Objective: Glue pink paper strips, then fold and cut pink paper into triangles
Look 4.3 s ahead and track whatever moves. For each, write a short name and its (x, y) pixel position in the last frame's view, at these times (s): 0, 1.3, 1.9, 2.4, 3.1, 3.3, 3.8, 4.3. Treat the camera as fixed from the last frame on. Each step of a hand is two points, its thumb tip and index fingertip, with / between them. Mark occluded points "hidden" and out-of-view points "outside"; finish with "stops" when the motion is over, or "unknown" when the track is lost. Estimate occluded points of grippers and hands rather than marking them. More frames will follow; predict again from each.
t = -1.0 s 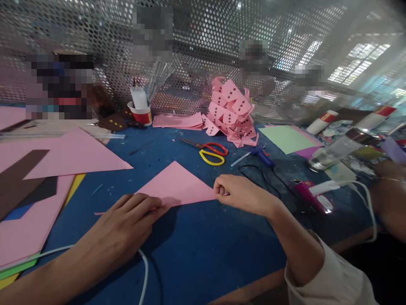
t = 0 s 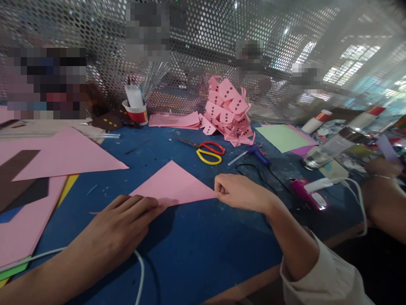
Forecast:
right hand: (223, 192)/(222, 195) (233, 190)/(233, 193) (176, 200)/(175, 202) (181, 200)/(179, 201) (199, 198)/(196, 199) (205, 197)/(203, 198) (223, 194)/(221, 195) (228, 182)/(225, 184)

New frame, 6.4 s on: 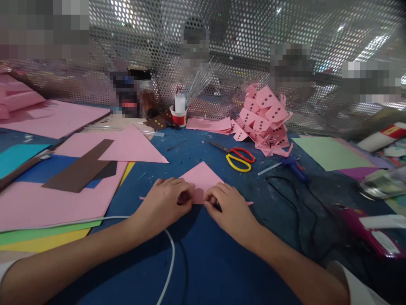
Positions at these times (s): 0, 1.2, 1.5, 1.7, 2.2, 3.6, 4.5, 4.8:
left hand: (185, 200)/(188, 200) (176, 199)/(177, 202) (175, 199)/(176, 201) (174, 199)/(174, 202) (171, 200)/(171, 201) (162, 200)/(161, 201) stops

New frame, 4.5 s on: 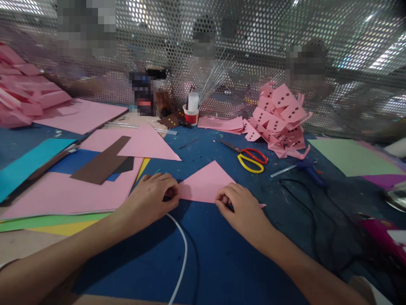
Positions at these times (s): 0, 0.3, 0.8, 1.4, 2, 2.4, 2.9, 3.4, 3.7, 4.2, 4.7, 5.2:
left hand: (176, 195)/(174, 197) (176, 195)/(175, 196) (182, 194)/(175, 196) (177, 195)/(175, 196) (170, 193)/(170, 194) (167, 193)/(167, 195) (161, 192)/(160, 193) (164, 186)/(165, 187) (185, 194)/(186, 197) (195, 196)/(186, 198) (188, 195)/(188, 196) (184, 196)/(186, 196)

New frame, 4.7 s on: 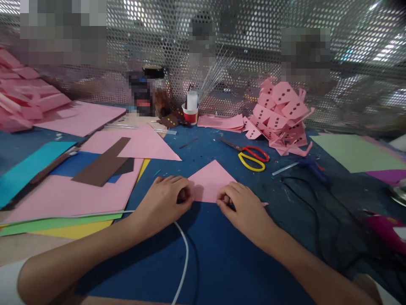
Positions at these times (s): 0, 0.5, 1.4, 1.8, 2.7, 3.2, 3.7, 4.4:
left hand: (189, 195)/(188, 196) (185, 196)/(187, 197) (179, 193)/(179, 194) (188, 197)/(189, 199) (189, 195)/(187, 199) (190, 196)/(188, 199) (190, 194)/(184, 196) (187, 193)/(182, 194)
right hand: (222, 200)/(221, 202) (222, 200)/(220, 202) (221, 201)/(220, 203) (219, 201)/(219, 203) (217, 202)/(219, 203) (219, 202)/(219, 205) (223, 200)/(223, 203) (231, 201)/(228, 206)

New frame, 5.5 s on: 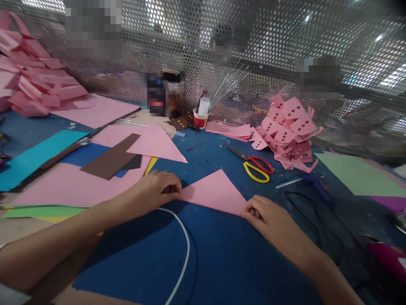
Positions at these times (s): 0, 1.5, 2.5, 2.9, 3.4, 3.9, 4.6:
left hand: (182, 193)/(179, 195) (178, 190)/(172, 191) (180, 199)/(187, 200) (185, 210)/(191, 202) (187, 216)/(202, 201) (192, 224)/(207, 204) (194, 229)/(206, 205)
right hand: (244, 211)/(248, 219) (253, 212)/(260, 221) (254, 212)/(264, 221) stops

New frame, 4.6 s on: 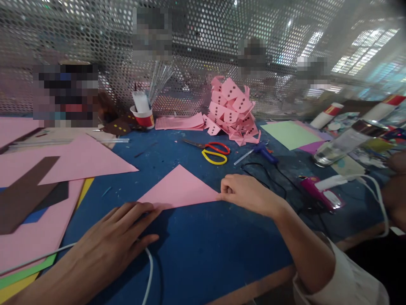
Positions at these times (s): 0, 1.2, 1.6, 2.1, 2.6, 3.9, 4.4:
left hand: (158, 238)/(168, 208) (167, 234)/(175, 208) (172, 233)/(176, 209) (174, 230)/(183, 206) (177, 234)/(186, 206) stops
right hand: (218, 195)/(227, 198) (218, 195)/(228, 198) (218, 195)/(228, 198) (218, 195)/(229, 197) (220, 196)/(229, 198) (225, 178)/(225, 180) (192, 202)/(192, 202)

